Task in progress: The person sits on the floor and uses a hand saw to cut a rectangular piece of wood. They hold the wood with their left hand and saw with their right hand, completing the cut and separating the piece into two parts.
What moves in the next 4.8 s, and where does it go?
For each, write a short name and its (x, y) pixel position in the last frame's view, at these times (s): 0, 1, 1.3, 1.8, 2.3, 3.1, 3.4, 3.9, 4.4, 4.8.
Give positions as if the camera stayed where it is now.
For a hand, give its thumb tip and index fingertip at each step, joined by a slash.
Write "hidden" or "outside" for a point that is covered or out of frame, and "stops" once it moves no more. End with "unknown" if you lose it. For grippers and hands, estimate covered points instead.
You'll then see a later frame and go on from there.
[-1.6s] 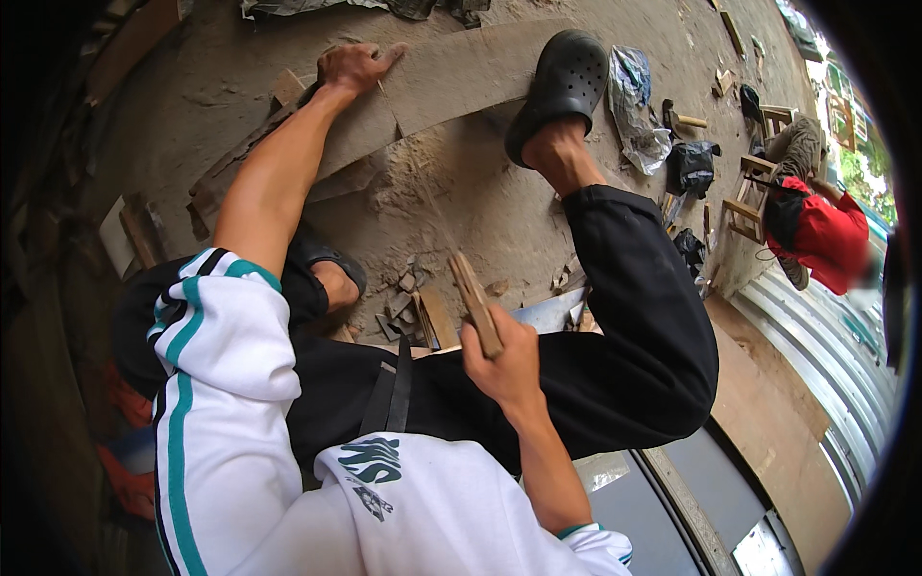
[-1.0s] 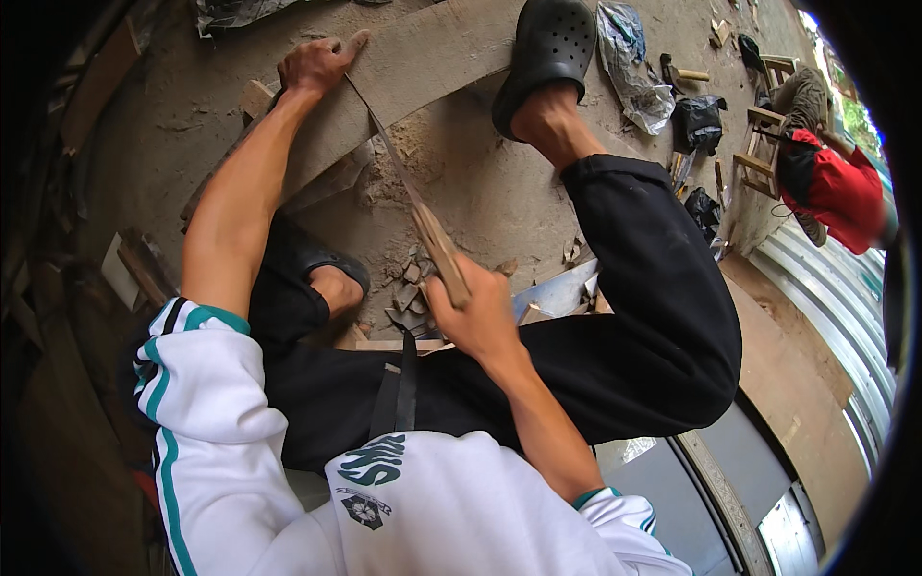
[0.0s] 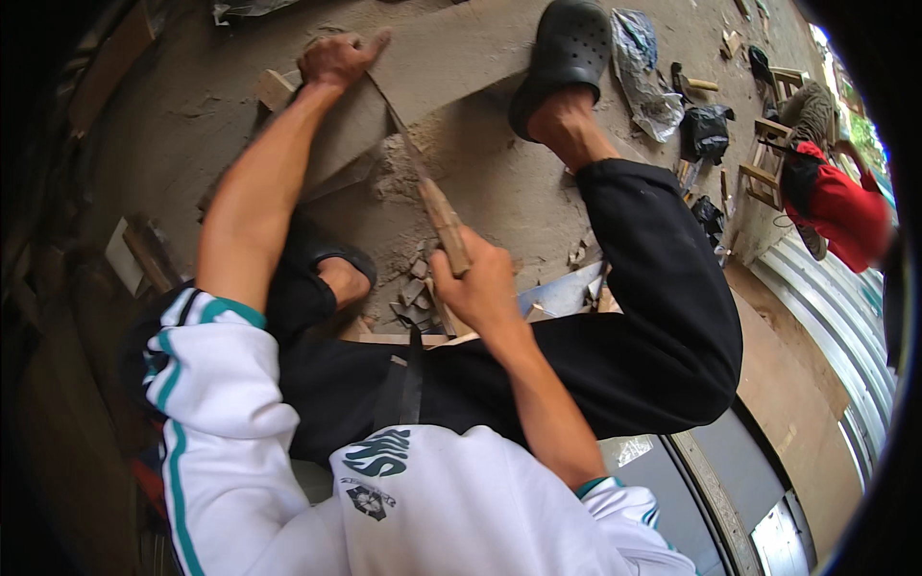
hand saw with wooden handle: (426, 184) (429, 189) (446, 214) (439, 229) (425, 193) (446, 237) (430, 206) (453, 227) (436, 215) (446, 231)
right hand: (434, 257)/(446, 246) (449, 270)/(454, 256) (460, 287)/(469, 279) (453, 290)/(454, 268) (450, 272)/(451, 263) (456, 287)/(451, 273) (444, 257)/(445, 250) (466, 291)/(472, 286) (450, 273)/(452, 264) (461, 295)/(468, 291)

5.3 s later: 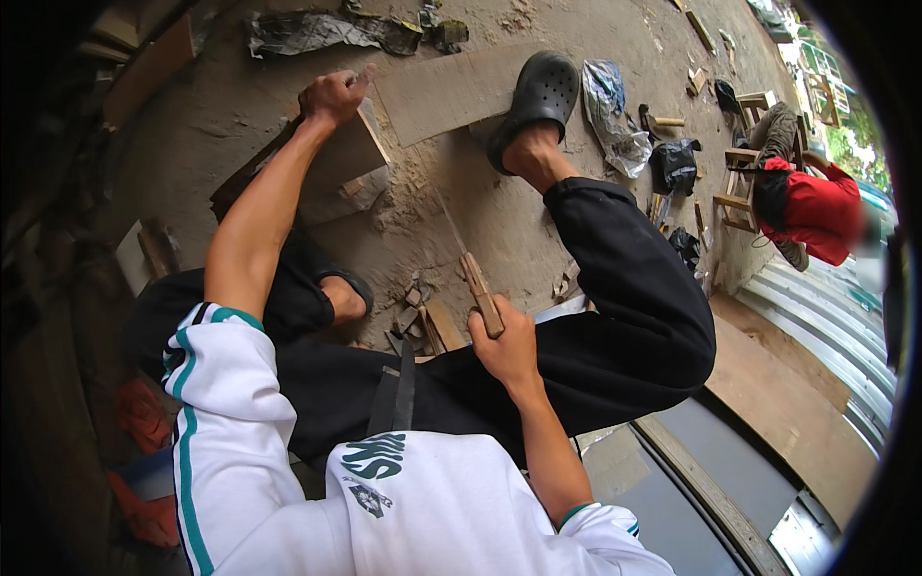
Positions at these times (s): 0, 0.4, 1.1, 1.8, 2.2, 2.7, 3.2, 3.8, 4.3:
hand saw with wooden handle: (467, 259) (447, 259) (438, 263) (448, 249) (617, 215) (659, 196) (663, 196) (684, 149) (706, 134)
rectangular wooden board: (458, 91) (458, 91) (458, 91) (458, 91) (483, 86) (484, 84) (483, 83) (482, 122) (468, 186)
rough-edged wooden offcut: (329, 158) (298, 167) (178, 134) (174, 105) stops
left hand: (374, 71)/(348, 93) (330, 77)/(305, 107) (97, 87)/(101, 122) (293, 138)/(279, 128) (420, 128)/(397, 138) (405, 113)/(384, 147) (389, 108)/(363, 126) (385, 161)/(393, 183) (403, 237)/(418, 245)
right hand: (475, 313)/(484, 314) (461, 312)/(470, 310) (459, 309)/(469, 311) (466, 301)/(477, 300) (634, 282)/(634, 294) (662, 264)/(660, 282) (661, 260)/(659, 283) (634, 204)/(643, 221) (598, 173)/(665, 140)

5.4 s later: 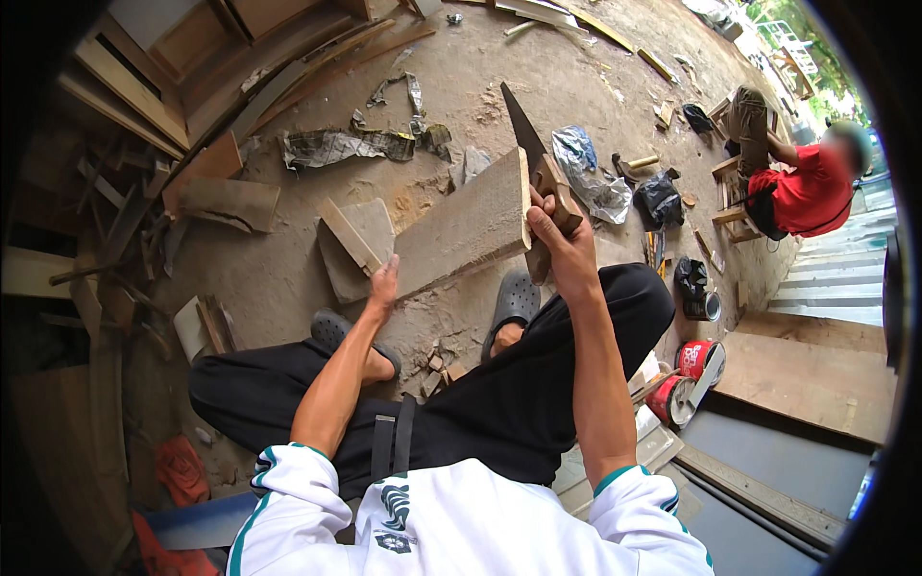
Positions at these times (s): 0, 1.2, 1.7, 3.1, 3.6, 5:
hand saw with wooden handle: (545, 170) (546, 173) (552, 179) (527, 183) (484, 179) (470, 189)
rectangular wooden board: (461, 230) (451, 221) (451, 227) (346, 238) (290, 246) (354, 240)
left hand: (393, 252)/(400, 258) (375, 245)/(383, 245) (373, 244)/(381, 246) (233, 259)/(268, 237) (230, 252)/(235, 231) (309, 260)/(266, 182)
right hand: (534, 211)/(544, 211) (543, 228)/(551, 210) (542, 228)/(549, 213) (490, 185)/(505, 181) (461, 188)/(473, 182) (458, 198)/(464, 199)

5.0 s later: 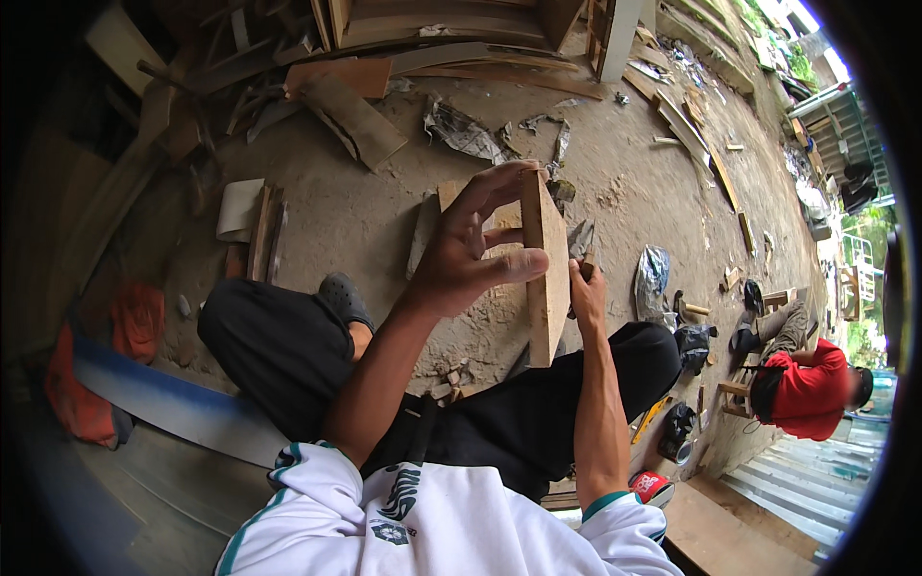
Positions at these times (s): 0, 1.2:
hand saw with wooden handle: (585, 259) (604, 232)
rectangular wooden board: (547, 262) (502, 244)
left hand: (544, 263)/(524, 164) (409, 322)/(411, 330)
right hand: (573, 261)/(574, 264) (579, 232)/(583, 225)

